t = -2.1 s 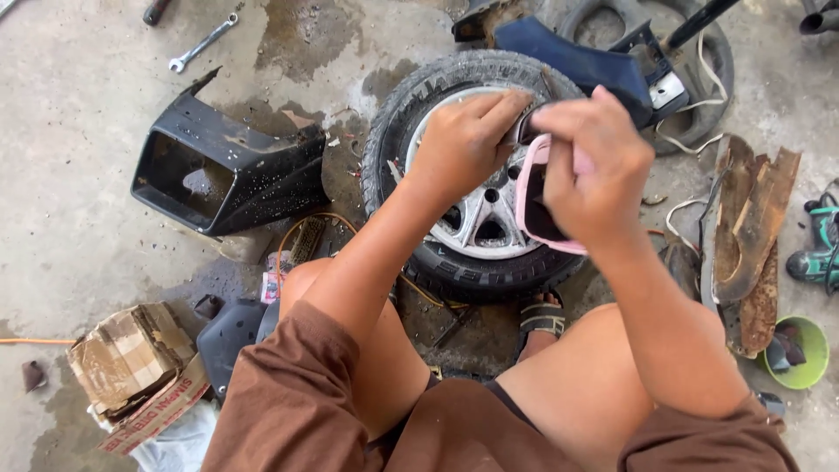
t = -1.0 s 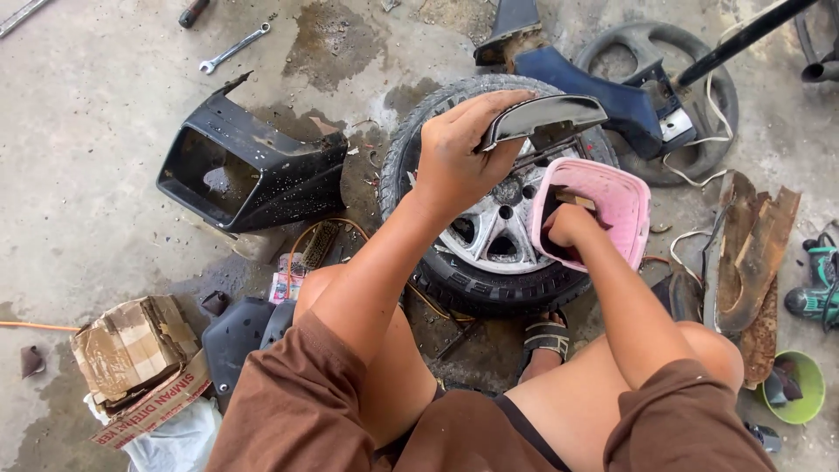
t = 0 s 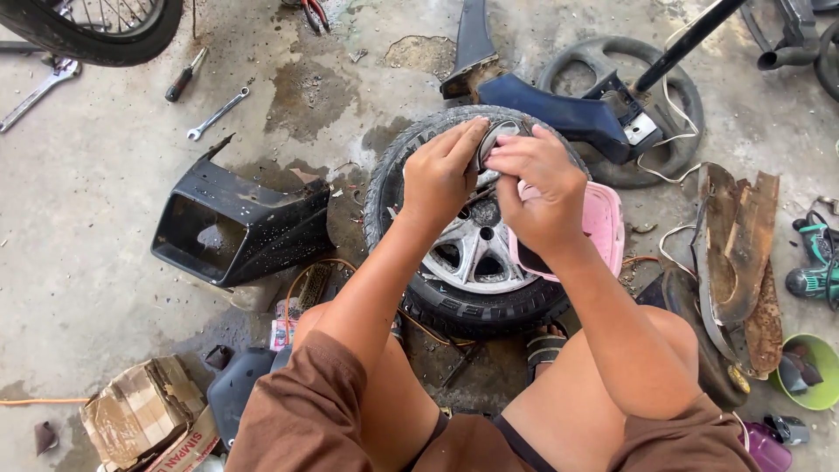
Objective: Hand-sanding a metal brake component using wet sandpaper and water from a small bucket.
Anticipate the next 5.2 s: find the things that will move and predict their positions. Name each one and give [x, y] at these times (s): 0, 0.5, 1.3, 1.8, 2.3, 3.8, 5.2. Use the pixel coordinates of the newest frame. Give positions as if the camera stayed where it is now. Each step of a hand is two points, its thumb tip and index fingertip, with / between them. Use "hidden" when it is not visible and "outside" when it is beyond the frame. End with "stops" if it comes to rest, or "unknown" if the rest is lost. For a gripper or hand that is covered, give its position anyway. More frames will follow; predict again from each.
right hand: [503, 162]/[485, 170] [518, 148]/[503, 165] [514, 155]/[501, 168] [508, 161]/[495, 175] [510, 157]/[500, 171] [533, 153]/[501, 164] [526, 161]/[495, 170]

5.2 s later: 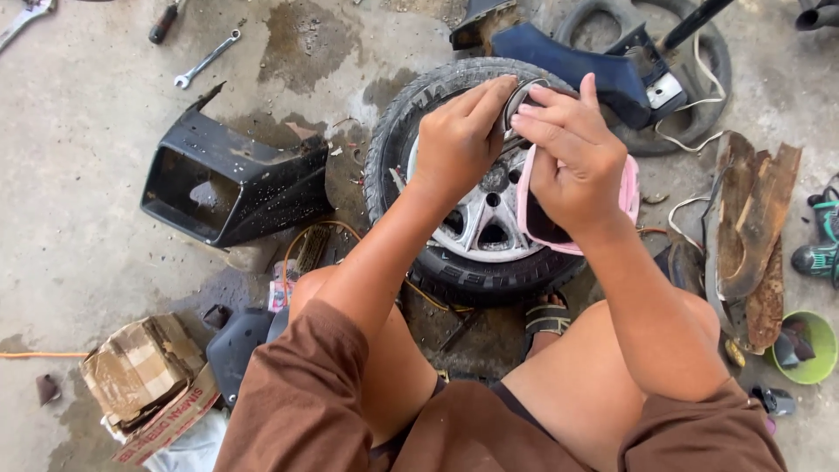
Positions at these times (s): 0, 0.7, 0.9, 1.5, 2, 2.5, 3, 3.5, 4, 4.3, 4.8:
curved silver and black metal part with lettering: [516, 104] [517, 102] [515, 107] [514, 109] [521, 118] [473, 208] [464, 241] [462, 232] [438, 266] [450, 247] [453, 252]
small reddish-brown sandpaper piece: [557, 90] [555, 94] [560, 82] [576, 76] [570, 111] [540, 209] [537, 191] [471, 230] [471, 233] [470, 235] [478, 228]
left hand: [484, 107]/[512, 83] [491, 110]/[512, 82] [484, 112]/[513, 83] [499, 117]/[517, 88] [501, 136]/[517, 106] [455, 219]/[464, 196] [469, 250]/[468, 227] [450, 249]/[451, 228] [438, 281]/[442, 242] [464, 264]/[454, 224] [457, 278]/[459, 225]
right hand: [549, 121]/[513, 130] [542, 129]/[509, 133] [552, 119]/[521, 116] [558, 104]/[533, 121] [573, 105]/[549, 102] [547, 218]/[530, 211] [534, 202]/[523, 192] [471, 244]/[453, 240] [460, 250]/[444, 248] [471, 250]/[454, 244] [477, 241]/[463, 240]

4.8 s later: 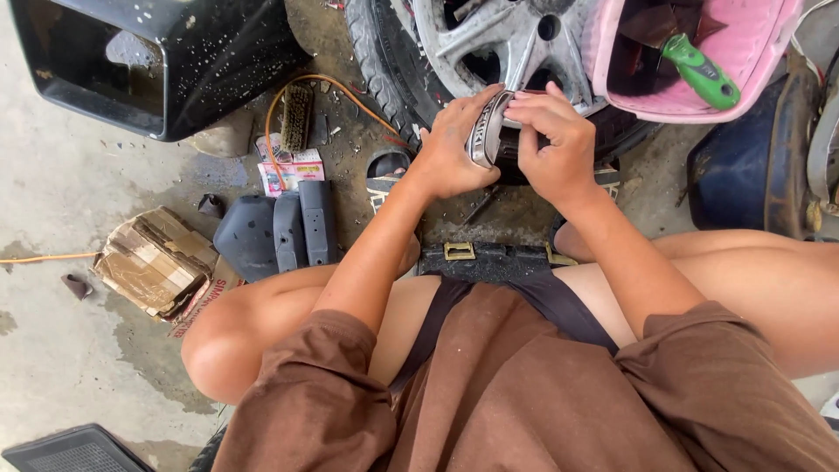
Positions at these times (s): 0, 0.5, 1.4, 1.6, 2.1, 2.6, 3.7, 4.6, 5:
small reddish-brown sandpaper piece: [531, 94] [523, 87] hidden hidden [505, 99] [503, 105] [500, 103] [509, 96] [515, 91]
right hand: [527, 115]/[506, 116] [524, 111]/[498, 104] [511, 114]/[484, 119] [521, 113]/[491, 106] [512, 121]/[486, 116] [506, 130]/[479, 130] [505, 127]/[476, 125] [508, 119]/[483, 115] [522, 108]/[496, 107]

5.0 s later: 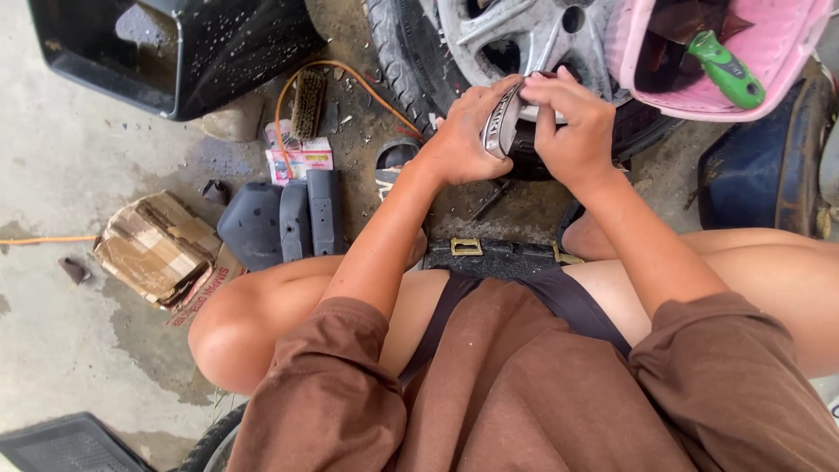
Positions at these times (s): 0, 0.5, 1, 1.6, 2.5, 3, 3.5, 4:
small reddish-brown sandpaper piece: [541, 77] [539, 79] [535, 84] [533, 85] [640, 47] [663, 34] [681, 26] [540, 92]
right hand: [546, 95]/[521, 93] [542, 100]/[517, 95] [536, 104]/[510, 100] [536, 105]/[510, 103] outside/[680, 30] [674, 34]/[644, 23] [682, 14]/outside [536, 112]/[508, 105]

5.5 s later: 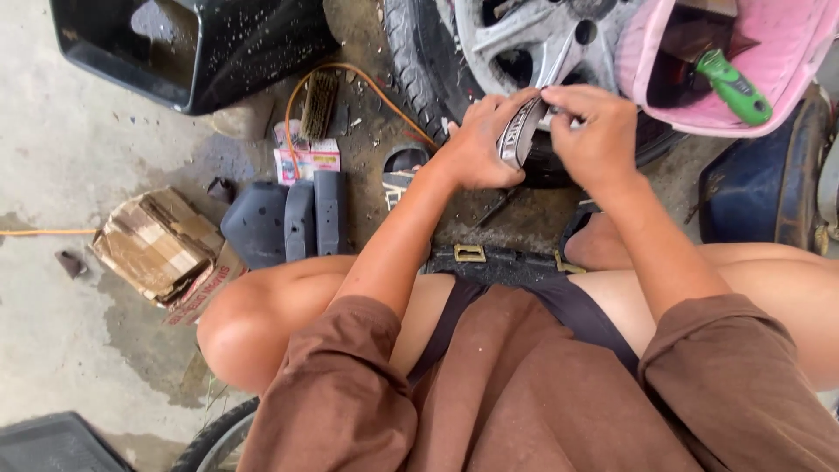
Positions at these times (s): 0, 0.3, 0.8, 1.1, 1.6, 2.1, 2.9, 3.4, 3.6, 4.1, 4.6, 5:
small reddish-brown sandpaper piece: [557, 105] [558, 94] [558, 93] [557, 96] [552, 97] [553, 97] [559, 106] [567, 94] [568, 86] [573, 86] [571, 88] [560, 107]
right hand: [560, 110]/[540, 92] [553, 118]/[530, 106] [553, 115]/[531, 105] [566, 106]/[543, 91] [549, 119]/[526, 104] [547, 117]/[523, 112] [548, 129]/[521, 113] [559, 122]/[531, 103] [565, 111]/[541, 96] [551, 120]/[528, 131] [540, 135]/[527, 146] [546, 136]/[528, 142]

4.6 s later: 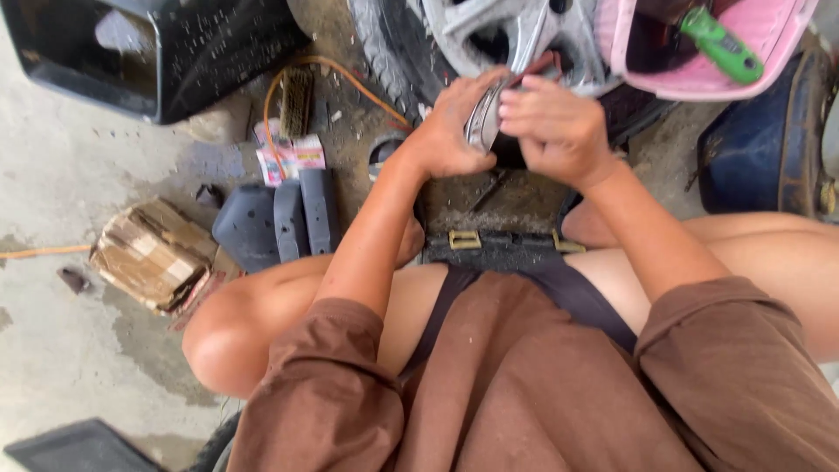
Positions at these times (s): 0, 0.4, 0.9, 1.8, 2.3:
small reddish-brown sandpaper piece: [540, 66] [530, 87] [523, 94] [536, 73] [542, 58]
right hand: [514, 118]/[501, 131] [519, 118]/[500, 126] [508, 126]/[490, 132] [530, 103]/[498, 108] [544, 77]/[515, 78]

